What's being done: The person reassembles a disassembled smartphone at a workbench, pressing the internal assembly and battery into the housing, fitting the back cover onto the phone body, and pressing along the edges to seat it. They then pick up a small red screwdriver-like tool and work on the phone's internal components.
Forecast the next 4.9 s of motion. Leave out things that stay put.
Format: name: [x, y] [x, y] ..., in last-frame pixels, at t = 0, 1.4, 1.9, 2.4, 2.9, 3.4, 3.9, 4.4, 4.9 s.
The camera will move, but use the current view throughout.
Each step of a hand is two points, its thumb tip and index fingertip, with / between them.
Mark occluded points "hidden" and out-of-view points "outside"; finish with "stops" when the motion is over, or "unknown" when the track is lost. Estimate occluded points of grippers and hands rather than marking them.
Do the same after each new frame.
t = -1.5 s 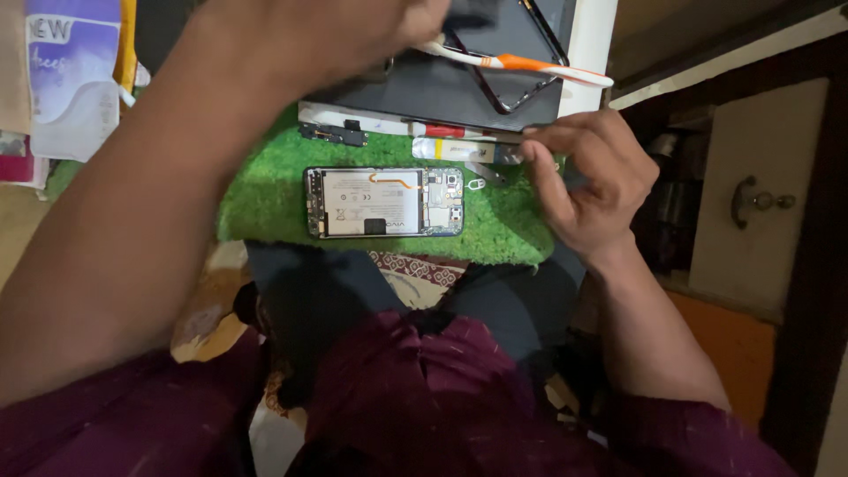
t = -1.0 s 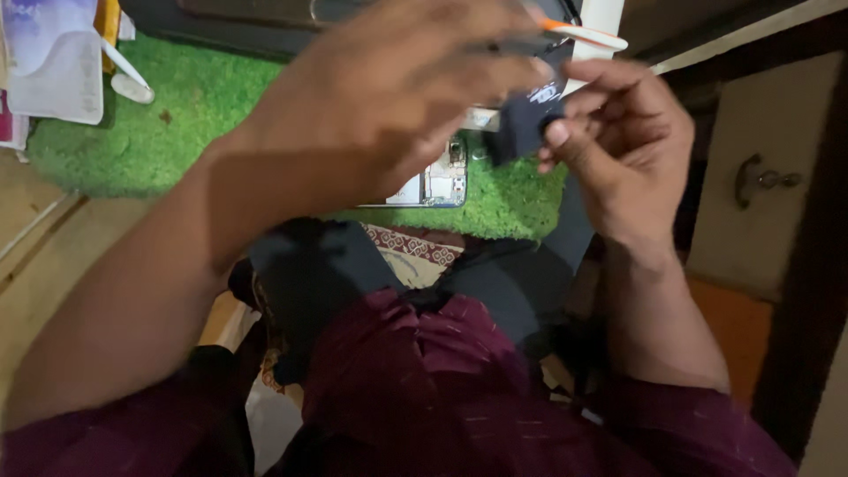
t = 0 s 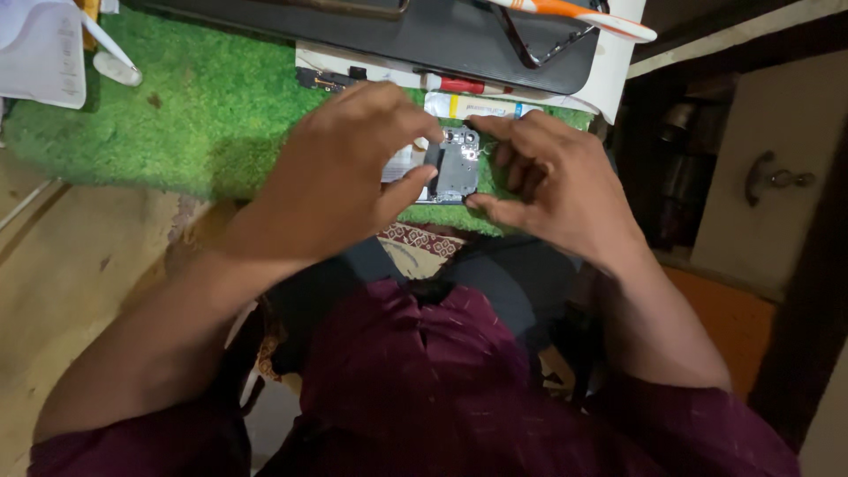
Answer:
left hand: [434, 175]/[434, 138] [404, 204]/[432, 166] [400, 201]/[432, 170] [403, 210]/[436, 171] [406, 215]/[431, 158] [403, 217]/[432, 161] [412, 211]/[439, 164] outside outside
right hand: [471, 206]/[473, 123] [472, 176]/[470, 123] [467, 175]/[481, 117] [464, 172]/[472, 133] [463, 176]/[475, 139] [491, 148]/[493, 128] [504, 144]/[510, 137] [592, 91]/[604, 108] [616, 52]/[627, 70]

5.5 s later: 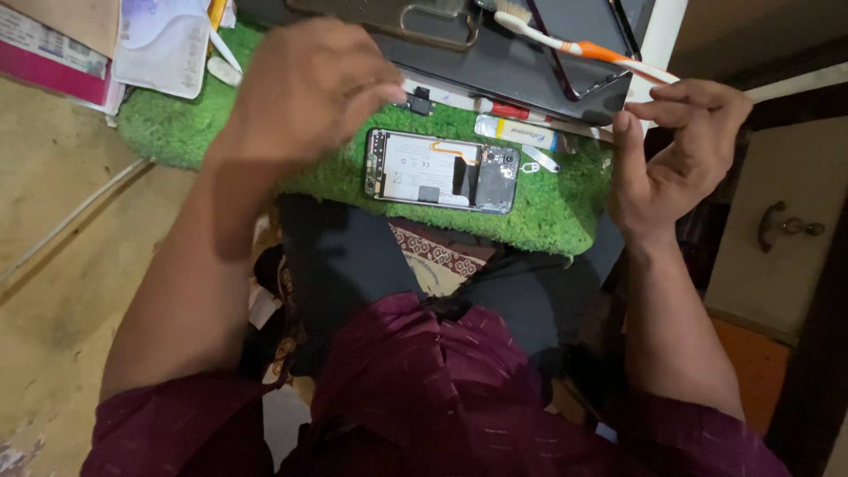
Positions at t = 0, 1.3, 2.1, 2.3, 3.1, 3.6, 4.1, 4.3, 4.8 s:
opened smartphone with white battery: [441, 171] [441, 171] [441, 173] [450, 172] [471, 170] stops
black motherboard cover plate: [497, 179] [497, 179] [493, 184] [498, 182] [521, 168] [522, 168] [522, 160] [522, 161] [533, 158]
narrow black speaker module: [412, 102] [420, 144] [473, 117] [463, 131] [420, 170] [418, 173] [414, 182] stops
left hand: [399, 82]/[389, 77] [404, 133]/[409, 132] [386, 212]/[383, 124] [407, 215]/[396, 128] [386, 186]/[424, 133] [405, 170]/[421, 136] [408, 167]/[416, 133] [405, 167]/[415, 136] [400, 159]/[428, 144]
right hand: [625, 110]/[637, 113] [471, 179]/[483, 148] [486, 126]/[491, 126] [482, 145]/[491, 140] [423, 226]/[406, 197] [419, 227]/[403, 198] [423, 220]/[408, 199] [422, 219]/[404, 202] [422, 225]/[406, 206]

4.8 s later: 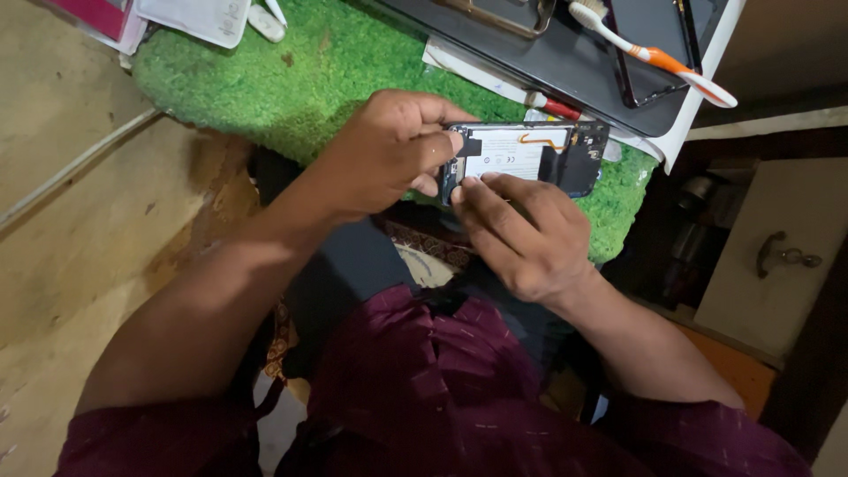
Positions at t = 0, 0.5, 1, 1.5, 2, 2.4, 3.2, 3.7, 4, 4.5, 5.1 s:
opened smartphone with white battery: [519, 160] [529, 154] [549, 150] [519, 154] [524, 154] [527, 158] [543, 66] [546, 81] [545, 82] [519, 80] [523, 104]
black motherboard cover plate: [584, 158] [600, 146] [551, 91] [500, 110] [510, 108] [517, 111] hidden hidden hidden [519, 10] [535, 34]
narrow black speaker module: [453, 168] [456, 167] [549, 208] [545, 204] [548, 203] [549, 209] [535, 166] [535, 170] [532, 173] [528, 171] [502, 191]
left hand: [453, 142]/[480, 130] [455, 131]/[480, 134] [514, 222]/[524, 176] [511, 207]/[516, 199] [504, 206]/[519, 188] [513, 224]/[518, 195] [515, 163]/[516, 122] [520, 175]/[524, 131] [518, 172]/[527, 128] [508, 151]/[513, 74] [495, 149]/[495, 81]
right hand: [469, 214]/[459, 193] [469, 198]/[466, 193] [597, 195]/[593, 193] [573, 197]/[585, 190] [573, 215]/[582, 196] [576, 217]/[587, 205] [606, 169]/[617, 130] [569, 175]/[564, 141] [566, 178]/[564, 144] [562, 170]/[558, 126] [510, 191]/[518, 170]

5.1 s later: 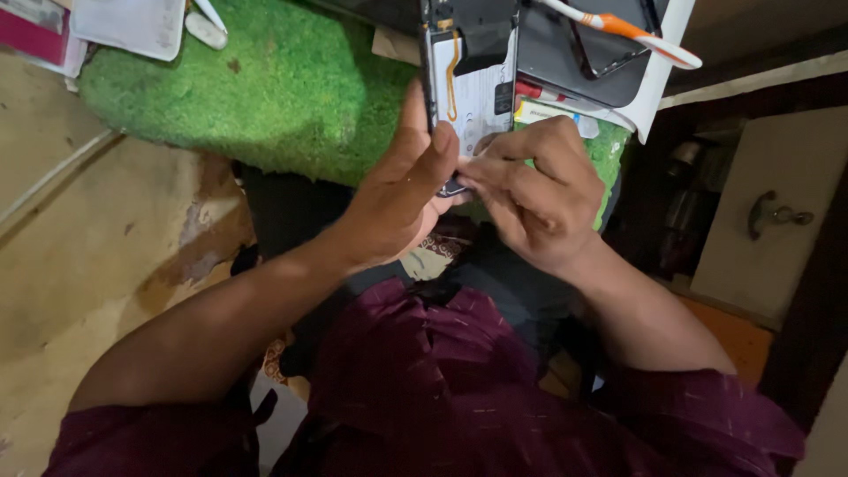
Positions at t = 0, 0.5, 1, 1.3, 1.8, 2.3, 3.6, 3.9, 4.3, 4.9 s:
opened smartphone with white battery: [473, 87] [462, 87] [457, 92] [471, 97] [474, 104] [478, 105] [446, 74] [441, 73] [440, 70] [428, 58]
black motherboard cover plate: [474, 13] [457, 8] [444, 10] [465, 16] [468, 21] [475, 27] hidden hidden hidden outside
narrow black speaker module: [458, 180] [457, 180] [468, 178] [468, 191] [468, 199] [470, 202] [467, 152] [465, 153] [468, 151] [490, 91]
left hand: [442, 139]/[444, 67] [437, 127]/[446, 65] [444, 182]/[451, 67] [456, 204]/[450, 64] [453, 222]/[452, 80] [456, 221]/[462, 85] [437, 177]/[432, 32] [430, 179]/[426, 27] [433, 178]/[426, 25] [427, 161]/[413, 11]
right hand: [467, 179]/[470, 157] [471, 170]/[476, 172] [479, 189]/[483, 169] [475, 187]/[476, 176] [478, 181]/[482, 180] [481, 187]/[485, 183] [535, 146]/[539, 140] [517, 163]/[531, 165] [514, 162]/[531, 167] [544, 128]/[557, 116]

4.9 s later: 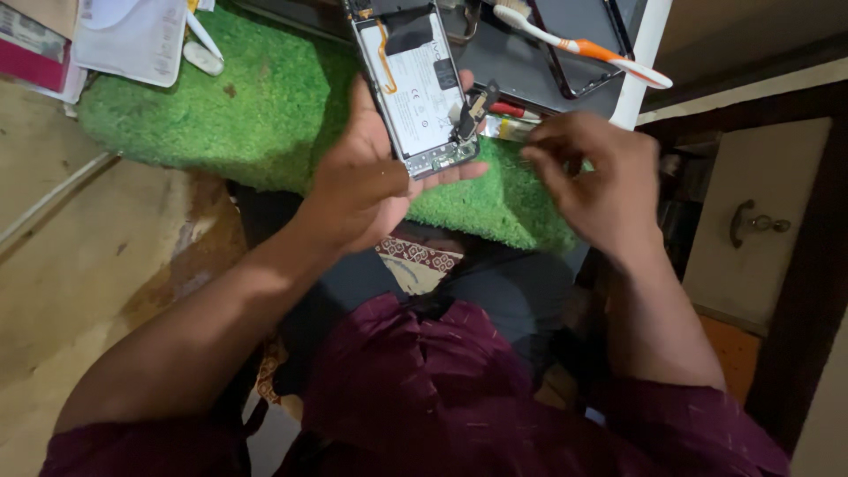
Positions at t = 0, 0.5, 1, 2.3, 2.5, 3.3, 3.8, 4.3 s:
opened smartphone with white battery: [415, 82] [440, 102] [453, 113] [456, 119] [453, 118] [439, 99] [451, 110] [460, 114]
black motherboard cover plate: [394, 5] [432, 27] [446, 35] [446, 48] [444, 48] hidden hidden [457, 46]
narrow black speaker module: [474, 113] [492, 141] [504, 148] [460, 197] [459, 197] [459, 182] [460, 193] [457, 199]
left hand: [416, 179]/[400, 40] [431, 196]/[426, 58] [441, 205]/[439, 76] [437, 209]/[448, 88] [438, 211]/[448, 87] [431, 205]/[406, 52] [437, 214]/[413, 88] [444, 225]/[416, 95]
right hand: [527, 146]/[538, 134] [501, 138]/[501, 121] [514, 170]/[517, 151] [479, 198]/[469, 184] [480, 203]/[469, 185] [480, 184]/[494, 169] [482, 181]/[497, 171] [477, 188]/[485, 177]

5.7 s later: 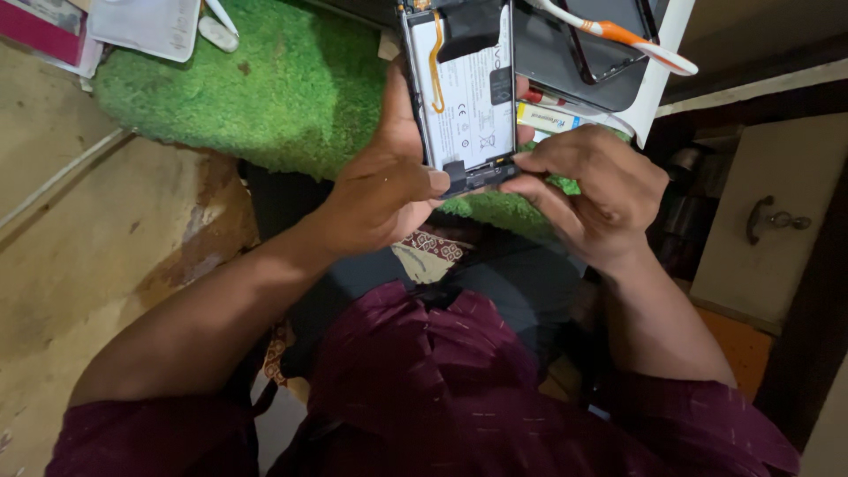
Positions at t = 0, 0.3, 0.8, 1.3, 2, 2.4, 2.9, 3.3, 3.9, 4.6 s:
left hand: [449, 175]/[428, 28] [450, 172]/[424, 32] [446, 170]/[435, 33] [449, 173]/[443, 46] [447, 180]/[437, 48] [446, 179]/[447, 37] [445, 183]/[452, 46] [453, 188]/[443, 53] [455, 193]/[457, 56] [449, 190]/[457, 60]
right hand: [503, 188]/[526, 161] [508, 182]/[532, 156] [524, 173]/[529, 158] [515, 172]/[511, 164] [504, 174]/[502, 160] [505, 179]/[508, 154] [501, 182]/[503, 159] [505, 192]/[509, 163] [510, 182]/[506, 171] [505, 179]/[501, 170]

